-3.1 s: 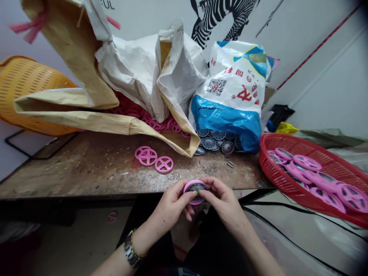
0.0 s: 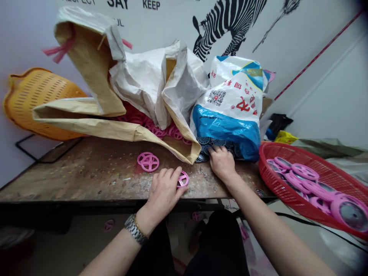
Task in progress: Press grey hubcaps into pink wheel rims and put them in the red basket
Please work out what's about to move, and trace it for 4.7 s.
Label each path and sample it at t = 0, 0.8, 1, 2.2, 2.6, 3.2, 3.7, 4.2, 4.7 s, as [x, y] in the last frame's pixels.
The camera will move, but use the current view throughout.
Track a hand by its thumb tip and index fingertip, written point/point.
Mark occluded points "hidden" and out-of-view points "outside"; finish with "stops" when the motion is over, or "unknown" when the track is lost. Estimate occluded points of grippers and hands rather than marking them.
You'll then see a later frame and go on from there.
pink wheel rim: [182, 179] [193, 193] [196, 198] [200, 202] [253, 190] [342, 211] stops
grey hubcap: hidden [202, 190] [199, 195] [200, 206] [251, 192] [343, 212] stops
pink wheel rim: [150, 163] [150, 163] [150, 163] [150, 163] [150, 163] [153, 162] [176, 179] [185, 185] [188, 187]
left hand: [185, 187]/[181, 169] [197, 203]/[200, 174] [196, 205]/[205, 178] [202, 195]/[199, 206] [193, 186]/[188, 173] [158, 167]/[151, 156] [181, 185]/[177, 169] [190, 193]/[186, 175] [192, 197]/[189, 176]
right hand: [212, 155]/[207, 150] [205, 184]/[210, 191] [201, 187]/[206, 192] [203, 199]/[201, 204] [258, 194]/[255, 188] [253, 171]/[248, 165] [203, 165]/[203, 161] [204, 174]/[208, 167] [210, 170]/[215, 174]

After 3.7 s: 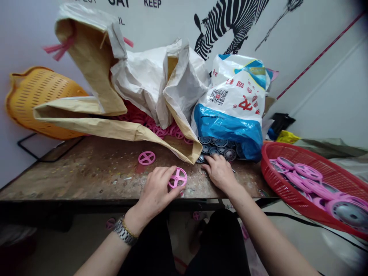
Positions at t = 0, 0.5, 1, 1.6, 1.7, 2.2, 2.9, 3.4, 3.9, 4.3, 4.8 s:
pink wheel rim: [178, 179] [187, 184] [190, 186] [202, 194] [202, 195] [206, 196] [205, 195] [265, 203] [358, 215] stops
grey hubcap: hidden [213, 168] [213, 173] [204, 197] [205, 198] [206, 199] [205, 196] [265, 204] [358, 216] stops
pink wheel rim: [147, 158] [147, 158] [147, 158] [147, 158] [147, 158] [147, 158] [147, 158] [147, 158] [153, 156] [151, 157] [178, 172]
grey hubcap: hidden [200, 168] [200, 168] [200, 168] [200, 168] [200, 168] [200, 168] [200, 168] [200, 168] [197, 167] [210, 167]
left hand: [183, 185]/[179, 169] [191, 193]/[188, 174] [194, 196]/[191, 176] [198, 187]/[206, 192] [197, 186]/[208, 196] [203, 200]/[203, 201] [204, 202]/[205, 186] [184, 176]/[180, 163] [160, 162]/[155, 157] [157, 159]/[152, 153] [179, 174]/[177, 164]
right hand: [204, 164]/[204, 161] [206, 173]/[210, 167] [212, 170]/[217, 173] [207, 190]/[209, 186] [205, 191]/[204, 186] [208, 193]/[209, 196] [207, 197]/[206, 191] unknown

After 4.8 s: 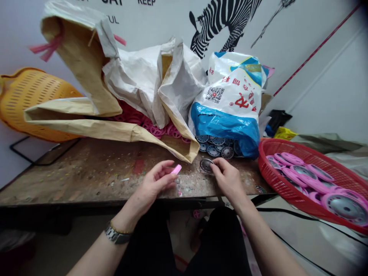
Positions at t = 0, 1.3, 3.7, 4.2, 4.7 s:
pink wheel rim: [174, 172] [200, 200] [347, 200] hidden hidden
grey hubcap: [207, 166] [201, 201] [348, 200] hidden hidden
left hand: [176, 174]/[174, 163] [196, 189]/[203, 191] [177, 135]/[175, 131] [183, 142]/[183, 134] [173, 147]/[173, 144]
right hand: [211, 164]/[209, 167] [205, 192]/[209, 188] [245, 190]/[238, 184] [232, 199]/[225, 196] [223, 195]/[216, 192]

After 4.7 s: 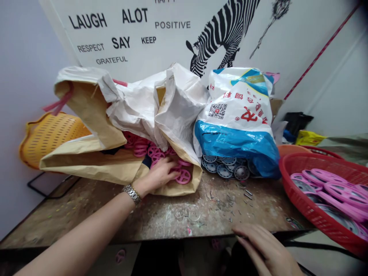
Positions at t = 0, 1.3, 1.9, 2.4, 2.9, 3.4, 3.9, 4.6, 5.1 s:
white and brown paper sack: [131, 133] [126, 138] stops
pink wheel rim: hidden [167, 175] [162, 185] [190, 235] [203, 234] [210, 242] [216, 255] [222, 251] hidden
grey hubcap: hidden [240, 172] [245, 187] [215, 240] [211, 241] [211, 248] [216, 264] [222, 253] hidden
left hand: [179, 171]/[179, 167] [173, 182]/[170, 170] [169, 189]/[165, 165] [201, 232]/[196, 197] [208, 237]/[199, 199] [210, 238]/[212, 235] [213, 242]/[215, 253] [219, 251]/[223, 227] [180, 190]/[177, 174]
right hand: [244, 240]/[234, 233] [244, 176]/[241, 166] [244, 179]/[246, 183] [221, 222]/[224, 229] [215, 225]/[221, 227] [215, 235]/[212, 223] [219, 245]/[216, 249] [225, 242]/[221, 234] unknown

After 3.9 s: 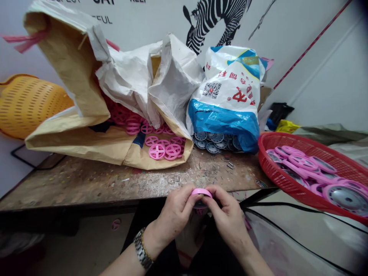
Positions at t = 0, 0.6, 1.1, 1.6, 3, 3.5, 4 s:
pink wheel rim: [201, 196] [206, 194] hidden hidden [307, 185] stops
grey hubcap: [200, 202] [206, 196] hidden hidden [307, 186] stops
pink wheel rim: [157, 151] [157, 151] [156, 151] [156, 150] [189, 182] [194, 186] [202, 189]
grey hubcap: hidden hidden hidden hidden [203, 179] [196, 186] [202, 192]
left hand: [199, 193]/[199, 202] [202, 200]/[207, 185] [173, 160]/[170, 146] [163, 154]/[159, 140] [190, 172]/[193, 173] [200, 187]/[198, 176] [202, 193]/[207, 187]
right hand: [203, 196]/[200, 199] [208, 193]/[205, 189] unknown

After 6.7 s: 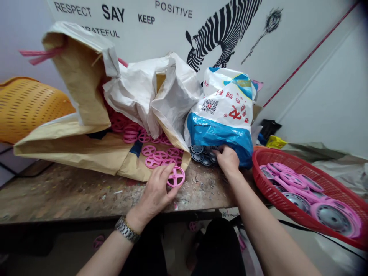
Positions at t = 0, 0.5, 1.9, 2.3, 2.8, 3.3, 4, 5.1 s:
pink wheel rim: [175, 176] [186, 189] [197, 204] [204, 210] [206, 212] [213, 217] [333, 217] hidden
grey hubcap: [215, 153] [221, 168] [198, 204] [203, 212] [205, 213] [211, 220] [332, 218] hidden
pink wheel rim: hidden [170, 166] [170, 166] [170, 166] [170, 166] [170, 166] [169, 164] [175, 180]
left hand: [177, 183]/[177, 164] [189, 198]/[187, 173] [203, 206]/[205, 198] [204, 212]/[209, 203] [205, 217]/[207, 201] [211, 214]/[218, 212] [174, 169]/[171, 166] [176, 176]/[173, 178]
right hand: [214, 150]/[217, 151] [226, 169]/[225, 169] [214, 216]/[201, 206] [207, 212]/[203, 203] [208, 208]/[205, 211] [212, 212]/[209, 216] [319, 180]/[310, 175] [215, 155]/[212, 155]

